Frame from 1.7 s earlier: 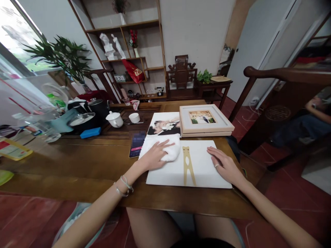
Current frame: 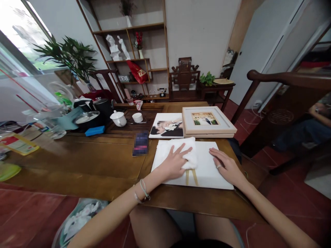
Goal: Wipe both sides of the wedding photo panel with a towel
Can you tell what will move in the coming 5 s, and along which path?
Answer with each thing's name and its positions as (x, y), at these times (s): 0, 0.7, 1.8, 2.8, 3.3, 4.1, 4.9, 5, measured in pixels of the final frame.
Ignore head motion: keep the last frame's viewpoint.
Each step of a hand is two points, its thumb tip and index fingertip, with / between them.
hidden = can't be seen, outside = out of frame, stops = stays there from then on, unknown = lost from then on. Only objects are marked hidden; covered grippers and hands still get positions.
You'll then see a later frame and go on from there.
white towel: (175, 154) (183, 150) (188, 148) (197, 178) (198, 174) (199, 184) (192, 177) (185, 163)
left hand: (183, 169)/(188, 166) (187, 162)/(190, 158) (199, 160)/(199, 156) (210, 202)/(209, 191) (211, 198)/(209, 188) (215, 207)/(213, 195) (199, 199)/(202, 190) (194, 181)/(197, 175)

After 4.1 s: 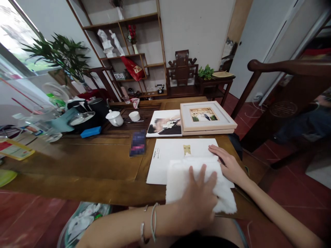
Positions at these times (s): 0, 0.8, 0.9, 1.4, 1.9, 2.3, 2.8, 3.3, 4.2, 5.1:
white towel: (199, 183) (191, 176) (184, 161) (183, 179) (180, 147) (159, 159) (161, 153) (162, 177) (163, 160) (164, 161)
left hand: (215, 207)/(213, 194) (199, 199)/(201, 190) (193, 180)/(196, 174) (189, 201)/(194, 193) (188, 157)/(190, 153) (162, 176)/(166, 176) (165, 169)/(167, 168) (165, 199)/(171, 195) (167, 177)/(173, 175) (167, 180)/(171, 179)

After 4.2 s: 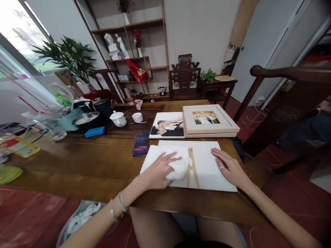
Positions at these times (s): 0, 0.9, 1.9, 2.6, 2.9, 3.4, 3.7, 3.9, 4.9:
white towel: (166, 162) (166, 163) (165, 185) (190, 147) (209, 145) (192, 148) (204, 148) (197, 149) (204, 195)
left hand: (169, 179)/(175, 176) (170, 181)/(174, 180) (169, 207)/(177, 201) (210, 146)/(203, 147) (230, 147)/(220, 146) (209, 149)/(201, 148) (223, 151)/(213, 150) (211, 158)/(208, 154) (222, 219)/(220, 208)

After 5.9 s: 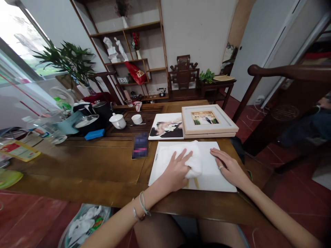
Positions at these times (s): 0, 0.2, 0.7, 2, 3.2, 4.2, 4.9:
white towel: (179, 161) (180, 178) (169, 152) (166, 170) (165, 177) (162, 189) (187, 148)
left hand: (184, 179)/(189, 173) (186, 201)/(192, 192) (172, 167)/(177, 165) (165, 189)/(173, 186) (166, 199)/(174, 194) (165, 216)/(174, 209) (198, 146)/(196, 145)

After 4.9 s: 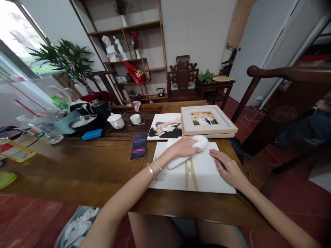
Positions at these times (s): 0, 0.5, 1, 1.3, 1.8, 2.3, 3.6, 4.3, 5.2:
white towel: (187, 149) (201, 147) (184, 150) (196, 177) (192, 156) (196, 183) (175, 157) (165, 155) (166, 152)
left hand: (198, 147)/(196, 146) (213, 150)/(210, 150) (194, 161)/(193, 156) (211, 202)/(208, 190) (208, 173)/(205, 165) (202, 206)/(205, 199) (183, 169)/(186, 167) (173, 170)/(170, 165) (179, 171)/(173, 164)

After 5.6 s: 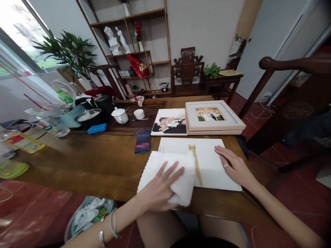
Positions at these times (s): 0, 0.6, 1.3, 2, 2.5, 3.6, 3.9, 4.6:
white towel: (168, 176) (169, 152) (170, 145) (173, 144) (171, 170) (199, 155) (208, 149) (208, 184)
left hand: (178, 203)/(174, 192) (179, 170)/(174, 166) (180, 162)/(175, 158) (182, 156)/(178, 152) (179, 190)/(176, 190) (216, 168)/(213, 163) (230, 148)/(220, 149) (229, 210)/(225, 199)

